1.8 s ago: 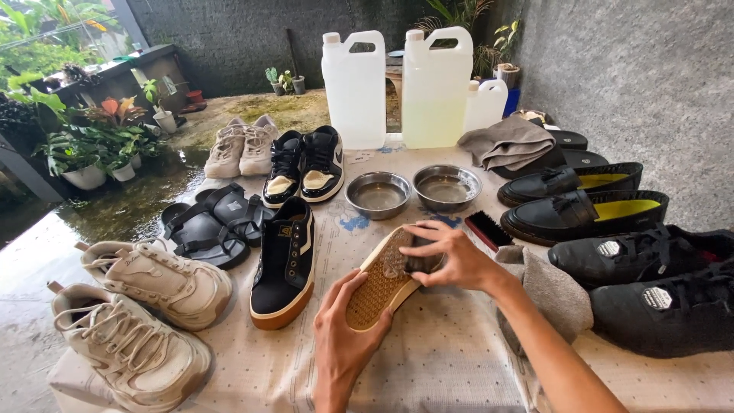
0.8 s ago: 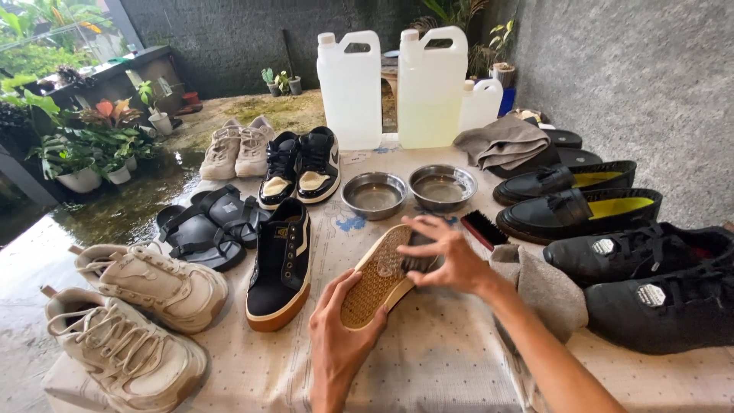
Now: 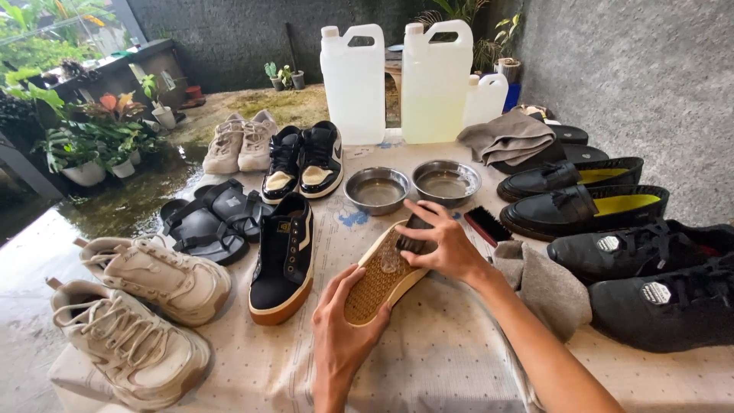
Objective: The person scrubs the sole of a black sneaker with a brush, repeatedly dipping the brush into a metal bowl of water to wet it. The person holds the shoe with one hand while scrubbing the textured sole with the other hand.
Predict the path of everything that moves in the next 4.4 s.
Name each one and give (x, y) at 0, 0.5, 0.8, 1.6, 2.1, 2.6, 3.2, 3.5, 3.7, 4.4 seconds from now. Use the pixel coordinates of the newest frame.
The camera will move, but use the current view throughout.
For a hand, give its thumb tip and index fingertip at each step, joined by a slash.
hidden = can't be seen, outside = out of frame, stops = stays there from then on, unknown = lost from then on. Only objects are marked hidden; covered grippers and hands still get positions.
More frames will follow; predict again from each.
small dark scrubbing brush: (415, 235) (406, 246) (417, 238) (417, 255) (435, 241) (446, 229) (417, 247) (420, 245) (407, 250) (395, 257)
right hand: (405, 255)/(396, 229) (397, 269)/(386, 243) (403, 256)/(400, 227) (407, 277)/(398, 250) (422, 263)/(416, 238) (431, 244)/(434, 222) (398, 258)/(400, 235) (401, 256)/(402, 233) (389, 267)/(386, 241) (381, 276)/(376, 250)

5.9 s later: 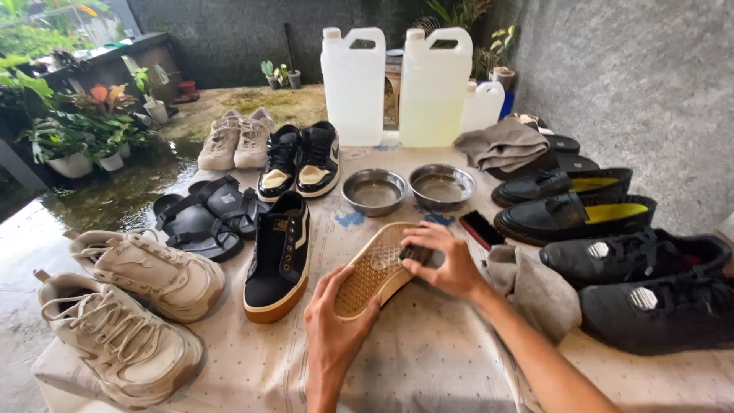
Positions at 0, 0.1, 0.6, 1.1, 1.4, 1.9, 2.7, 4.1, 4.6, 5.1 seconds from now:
small dark scrubbing brush: (420, 255) (433, 240) (442, 237) (434, 237) (436, 232) (406, 225) (413, 239) (423, 221) (412, 216) (394, 220)
right hand: (404, 264)/(402, 242) (415, 247)/(417, 232) (425, 246)/(428, 231) (416, 242)/(417, 227) (420, 234)/(425, 221) (386, 228)/(392, 213) (394, 245)/(397, 227) (404, 219)/(413, 214) (393, 216)/(408, 214) (376, 222)/(387, 219)

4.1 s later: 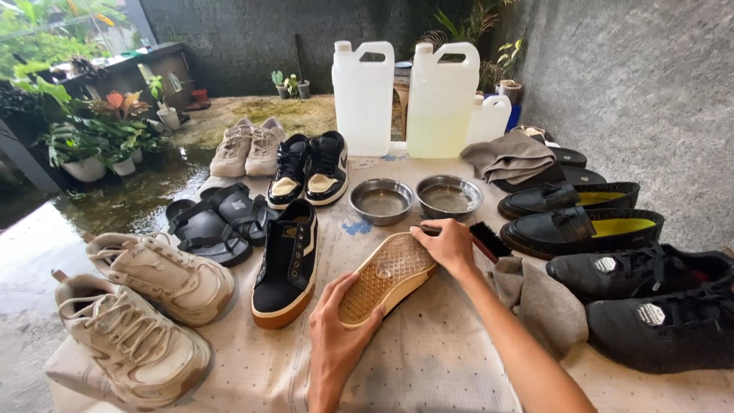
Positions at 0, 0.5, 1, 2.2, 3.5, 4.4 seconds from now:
small dark scrubbing brush: (430, 232) (420, 226) (402, 230) (421, 234) (435, 245) (432, 253)
right hand: (411, 229)/(421, 224) (401, 226)/(415, 224) (384, 232)/(395, 228) (404, 236)/(413, 226) (417, 252)/(420, 238) (421, 265)/(416, 250)

